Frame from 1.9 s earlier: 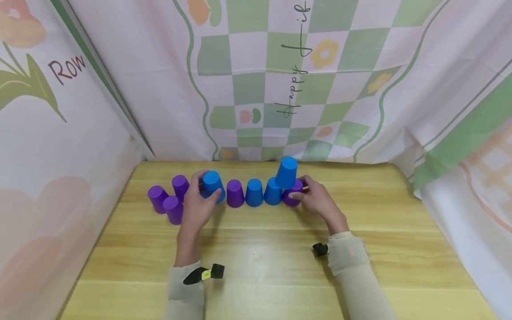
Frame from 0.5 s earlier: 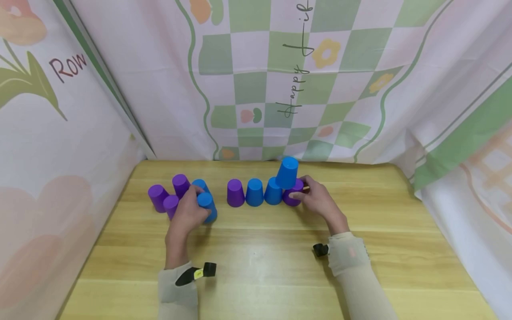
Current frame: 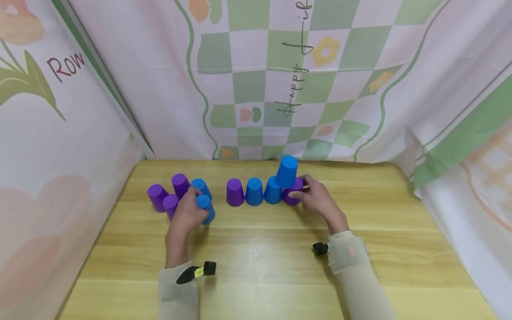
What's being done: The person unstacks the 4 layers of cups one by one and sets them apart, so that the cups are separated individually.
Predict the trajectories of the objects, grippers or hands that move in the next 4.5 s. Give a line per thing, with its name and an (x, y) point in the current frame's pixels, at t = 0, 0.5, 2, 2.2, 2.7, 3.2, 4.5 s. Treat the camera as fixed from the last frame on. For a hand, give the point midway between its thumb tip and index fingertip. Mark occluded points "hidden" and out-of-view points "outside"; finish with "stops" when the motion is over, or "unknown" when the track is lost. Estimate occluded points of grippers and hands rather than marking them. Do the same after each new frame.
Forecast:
left hand: (213, 204) (213, 203) (223, 180) (233, 179) (261, 178) (283, 173) (299, 167)

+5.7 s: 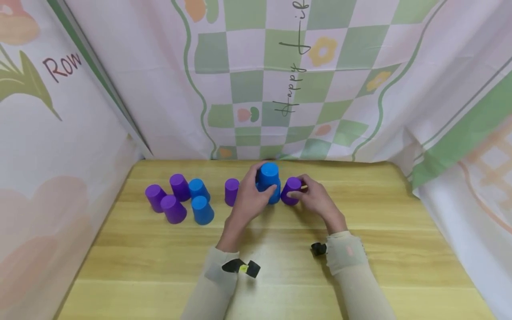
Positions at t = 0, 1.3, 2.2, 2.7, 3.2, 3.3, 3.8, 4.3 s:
blue plastic cup: (269, 178) (233, 208) (199, 227) (185, 229) stops
left hand: (282, 173) (247, 200) (211, 220) (196, 224) (193, 225) (193, 225) (194, 222) (193, 217)

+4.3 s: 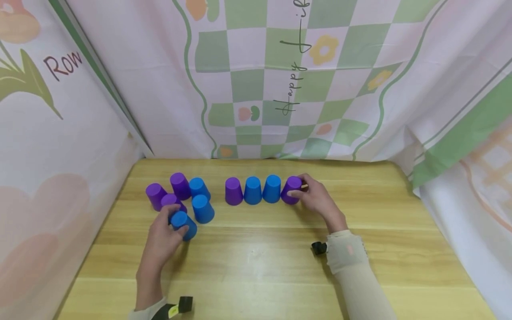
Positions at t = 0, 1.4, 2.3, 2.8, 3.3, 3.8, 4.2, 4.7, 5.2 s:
purple plastic cup: (234, 191) (234, 191) (233, 189) (233, 189) (232, 189) (232, 192) (230, 196) (231, 199) (230, 204)
left hand: (194, 216) (244, 182) (244, 184) (244, 187) (244, 188) (243, 189) (243, 191) (246, 195) (246, 203)

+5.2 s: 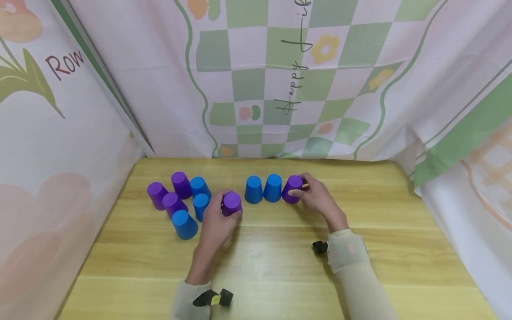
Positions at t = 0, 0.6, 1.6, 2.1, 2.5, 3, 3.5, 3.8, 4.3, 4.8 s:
purple plastic cup: (231, 204) (225, 212) (205, 241) (196, 245) stops
left hand: (247, 202) (241, 212) (217, 242) (205, 246) (204, 245) (207, 243) (206, 232) (217, 221) (251, 205) (260, 184)

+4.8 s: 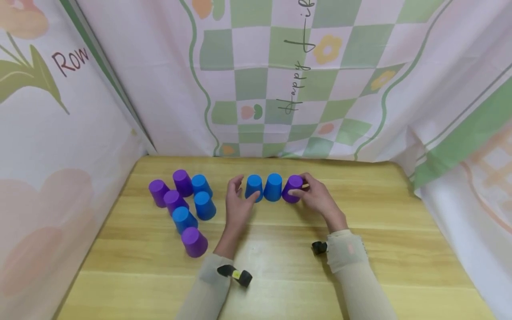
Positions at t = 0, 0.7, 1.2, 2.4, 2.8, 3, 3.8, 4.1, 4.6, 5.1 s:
blue plastic cup: (254, 188) (254, 186) (248, 183) (219, 169) stops
left hand: (261, 183) (267, 182) (260, 177) (229, 165) (228, 165) (228, 165) (228, 162) (233, 159) (251, 164) (275, 178)

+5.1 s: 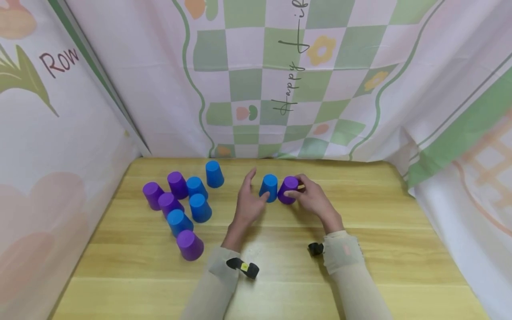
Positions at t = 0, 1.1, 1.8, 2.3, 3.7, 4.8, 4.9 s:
blue plastic cup: (269, 188) (269, 186) (267, 186) (250, 185) (220, 185) (218, 188) (218, 188)
left hand: (271, 179) (281, 182) (278, 183) (261, 180) (231, 180) (243, 171) (250, 172)

